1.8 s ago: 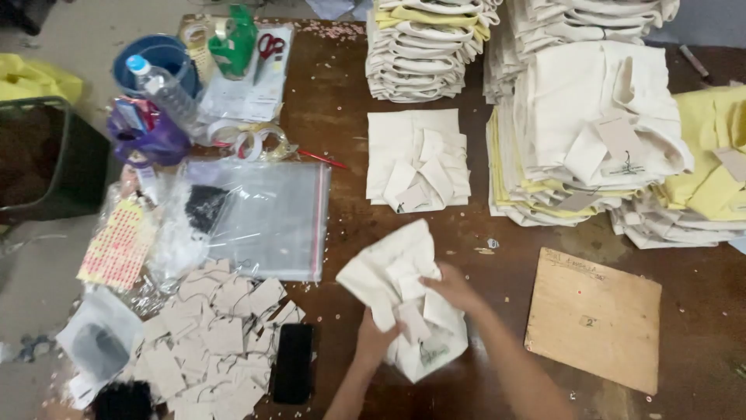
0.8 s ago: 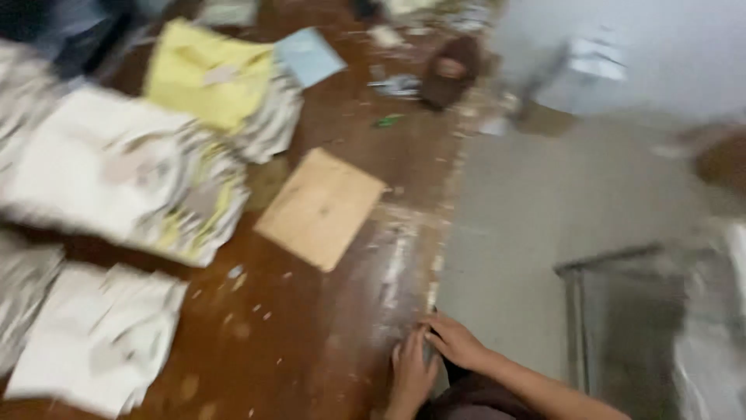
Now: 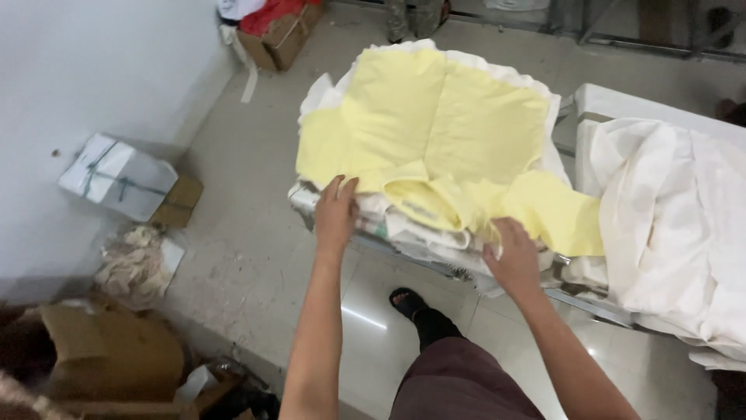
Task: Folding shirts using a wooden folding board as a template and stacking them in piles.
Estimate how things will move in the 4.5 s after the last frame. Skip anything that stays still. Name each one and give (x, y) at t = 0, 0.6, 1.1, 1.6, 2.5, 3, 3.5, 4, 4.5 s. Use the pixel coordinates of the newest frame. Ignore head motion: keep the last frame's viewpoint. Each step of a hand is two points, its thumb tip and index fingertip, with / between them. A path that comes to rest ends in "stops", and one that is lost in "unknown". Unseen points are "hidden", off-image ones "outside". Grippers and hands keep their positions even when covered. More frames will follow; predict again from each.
yellow long-sleeved shirt: (437, 134) (394, 273) outside outside outside outside outside outside outside
left hand: (353, 204)/(354, 181) (285, 413)/outside outside outside outside outside outside outside outside
right hand: (486, 246)/(494, 223) (442, 392)/(428, 376) (308, 371)/(298, 370) outside outside outside outside outside outside

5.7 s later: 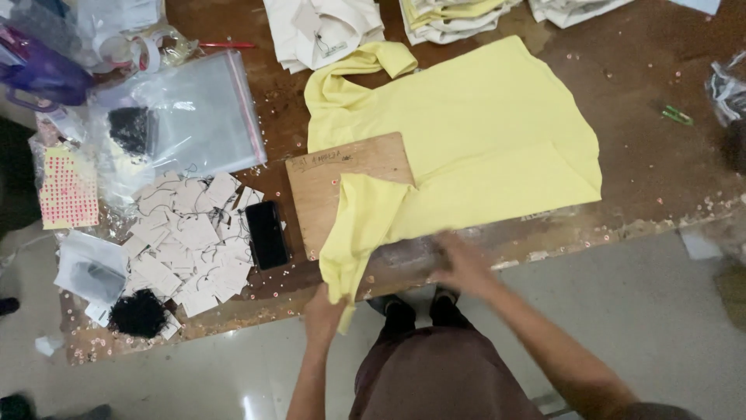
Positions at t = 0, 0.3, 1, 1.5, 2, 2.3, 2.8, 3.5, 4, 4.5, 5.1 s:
yellow long-sleeved shirt: (455, 152) (454, 150) (453, 140) (457, 145) (447, 168) (448, 167) (442, 166) (445, 170) (463, 163) (466, 175) (438, 177)
left hand: (350, 294)/(335, 287) (363, 240)/(366, 225) (345, 152)/(335, 154) (347, 118)/(336, 120) (358, 212)/(345, 192) (361, 210)/(357, 208) (370, 210)/(382, 207) (388, 213)/(380, 198) (502, 187)/(485, 169) (593, 195)/(589, 165) (543, 206)/(515, 207)
right hand: (437, 271)/(439, 240) (421, 164)/(411, 148) (529, 105)/(520, 90) (523, 106)/(521, 95) (418, 112)/(404, 87) (400, 98)/(400, 93) (439, 183)/(440, 188) (367, 149)/(366, 129) (611, 118)/(619, 104) (562, 121)/(560, 113) (555, 161)/(535, 159)

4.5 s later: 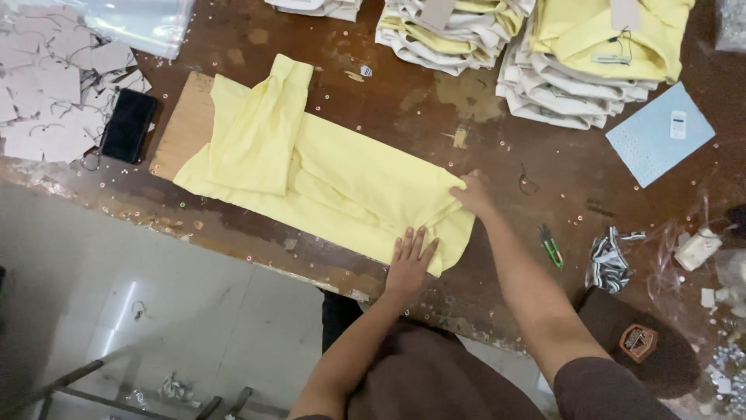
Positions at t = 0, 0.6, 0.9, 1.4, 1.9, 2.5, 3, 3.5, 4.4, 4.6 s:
yellow long-sleeved shirt: (332, 181) (298, 164) (277, 152) (230, 135) (198, 128) (247, 171) (269, 165) (271, 162) (192, 107) (192, 107)
wooden folding board: (189, 128) (189, 128) (189, 128) (189, 128) (182, 103) (305, 230) (359, 209) (462, 164) stops
left hand: (425, 267)/(437, 238) (367, 247)/(350, 234) (343, 234)/(344, 222) (167, 171)/(179, 174) (158, 171)/(153, 177) (229, 235)/(234, 237) (260, 229)/(264, 230) (261, 223)/(262, 227) (50, 55)/(25, 49) (58, 57)/(37, 48)
right hand: (447, 188)/(455, 181) (414, 217)/(395, 204) (355, 180)/(353, 178) (169, 105)/(171, 104) (193, 83)/(208, 64) (311, 175)/(304, 169) (369, 229)/(370, 232) (366, 183)/(392, 161) (196, 151)/(201, 115) (204, 151)/(207, 117)

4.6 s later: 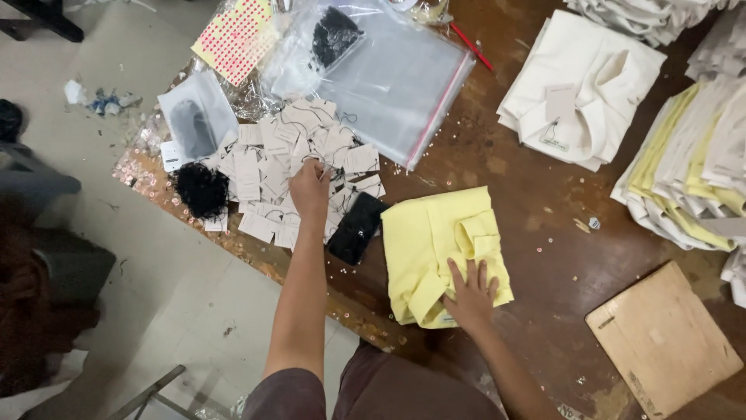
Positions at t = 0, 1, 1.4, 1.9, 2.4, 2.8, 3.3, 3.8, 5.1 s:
yellow long-sleeved shirt: (444, 254) (490, 299) (488, 280) (490, 287) (495, 297) (504, 307) (506, 306) (510, 314) (515, 321)
paper hang tag with string: (315, 167) outside outside (541, 406) hidden hidden hidden (520, 400) (523, 399)
left hand: (330, 178)/(321, 171) (508, 399)/(512, 381) (497, 358)/(500, 341) (502, 365)/(504, 354) (511, 370)/(515, 365) (517, 370)/(523, 361) (522, 362)/(503, 329) (529, 386)/(538, 366) (528, 385)/(541, 367)
right hand: (444, 298)/(451, 263) outside (569, 415)/(567, 400) (513, 370)/(505, 367) (509, 369)/(510, 373) (515, 393)/(517, 373) (521, 392)/(519, 382) (529, 382)/(526, 375) (531, 378)/(527, 372)

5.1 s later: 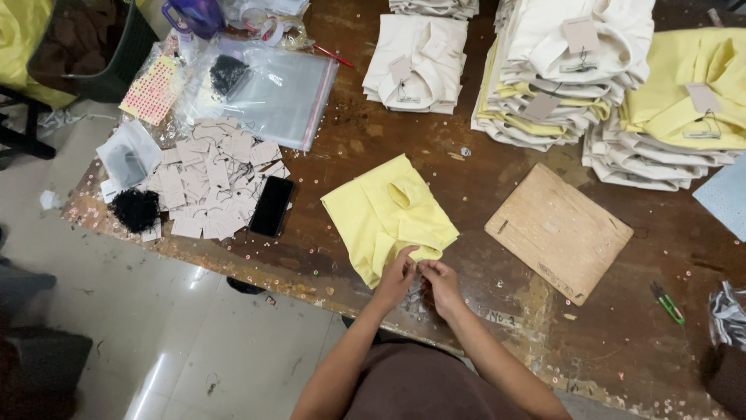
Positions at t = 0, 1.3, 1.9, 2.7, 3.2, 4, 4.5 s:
yellow long-sleeved shirt: (388, 218) (381, 218) (399, 158) (413, 64) stops
paper hang tag with string: (420, 286) (379, 241) (382, 167) (383, 55) stops
left hand: (413, 267)/(418, 248) (381, 258)/(361, 266) (374, 170)/(361, 155) (397, 159)/(394, 143) outside outside outside
right hand: (420, 265)/(418, 263) (412, 201)/(427, 182) (412, 135)/(420, 132) (431, 181)/(443, 169) outside outside outside

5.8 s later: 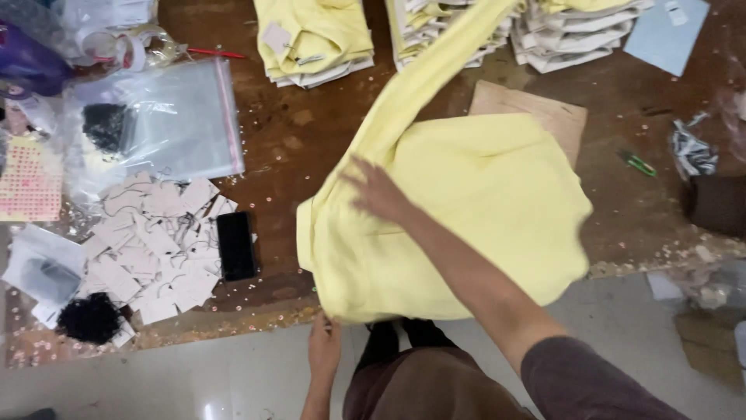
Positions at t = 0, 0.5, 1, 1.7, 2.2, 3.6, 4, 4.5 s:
wooden folding board: (532, 117) (532, 117) (532, 117) (589, 102) (446, 163) (345, 228) (348, 231) (351, 233)
yellow long-sleeved shirt: (449, 216) (438, 216) (428, 216) (441, 216) (441, 216) (445, 193) stops
left hand: (336, 316)/(329, 321) (357, 234)/(348, 220) (366, 139)/(355, 123) (424, 196)/(423, 175) (312, 245)/(300, 231) (347, 331)/(323, 330) (356, 277)/(336, 256) (311, 315)/(294, 309)
right hand: (353, 198)/(345, 171) (477, 235)/(496, 219) (500, 120)/(512, 108) (592, 95)/(609, 87) (509, 147)/(510, 132) (524, 299)/(501, 292) (530, 308)/(513, 303) (524, 301)/(511, 298)

